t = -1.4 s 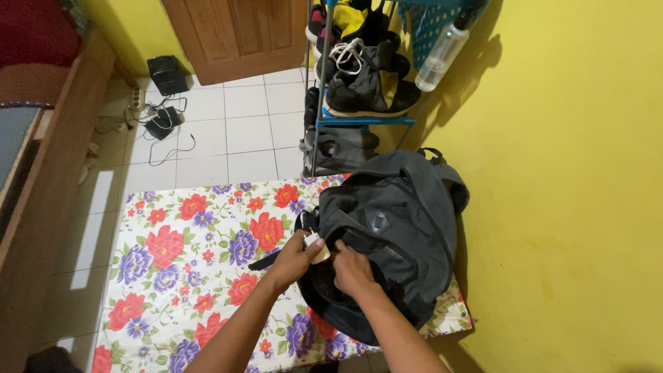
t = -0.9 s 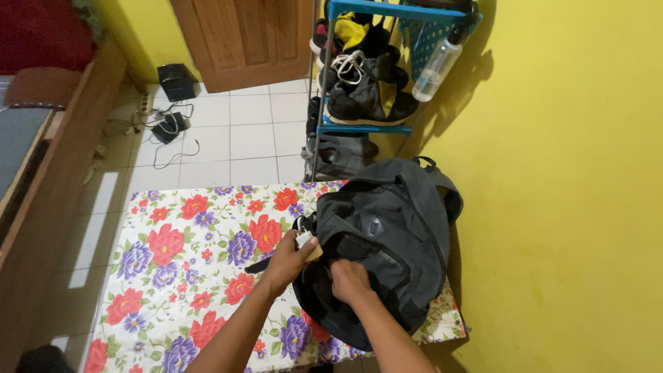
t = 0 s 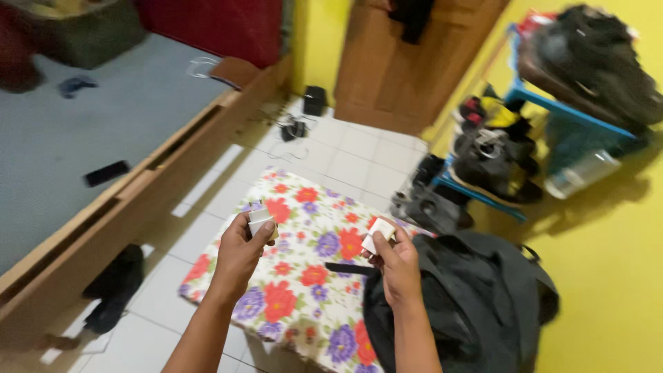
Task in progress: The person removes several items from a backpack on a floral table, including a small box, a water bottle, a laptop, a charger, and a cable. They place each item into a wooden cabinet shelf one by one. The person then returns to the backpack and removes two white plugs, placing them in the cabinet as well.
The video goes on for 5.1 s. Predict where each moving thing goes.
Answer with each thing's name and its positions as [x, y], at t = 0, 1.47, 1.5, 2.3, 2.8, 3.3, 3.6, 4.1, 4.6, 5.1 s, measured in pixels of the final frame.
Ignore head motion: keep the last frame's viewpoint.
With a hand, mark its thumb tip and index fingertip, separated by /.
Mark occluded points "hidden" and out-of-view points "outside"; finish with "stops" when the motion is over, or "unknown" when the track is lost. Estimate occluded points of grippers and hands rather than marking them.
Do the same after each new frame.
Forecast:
white two-pin charger plug: [259, 220] outside outside hidden hidden hidden hidden hidden hidden hidden
cream-white cube charger plug: [378, 235] outside outside hidden hidden hidden hidden hidden hidden hidden
left hand: [271, 223]/[268, 217] outside outside unknown
right hand: [378, 233]/[378, 221] outside outside outside outside unknown

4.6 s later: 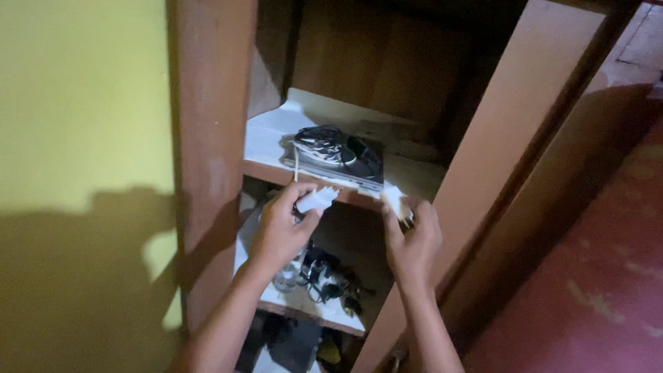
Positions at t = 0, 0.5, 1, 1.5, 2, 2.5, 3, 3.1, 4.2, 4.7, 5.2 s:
white two-pin charger plug: [316, 200] [340, 164] [358, 155] [407, 158] [404, 168] [394, 162] [383, 155] stops
cream-white cube charger plug: [395, 201] [381, 176] stops
left hand: [314, 212]/[310, 191] [339, 172]/[339, 152] [355, 161]/[356, 148] [362, 150]/[366, 139] [359, 147]/[360, 140] [359, 141]/[362, 133] [299, 166]/[310, 172] [270, 172]/[287, 188] [219, 174]/[235, 213] [226, 171]/[242, 205] [226, 173]/[235, 200]
right hand: [389, 207]/[406, 209] [387, 182]/[392, 180] [365, 161]/[373, 150] [407, 158]/[417, 160] [408, 158]/[417, 161] [415, 146]/[420, 152] [397, 189]/[380, 195] [386, 203]/[367, 216] [410, 214]/[371, 239] [397, 201]/[360, 218] unknown

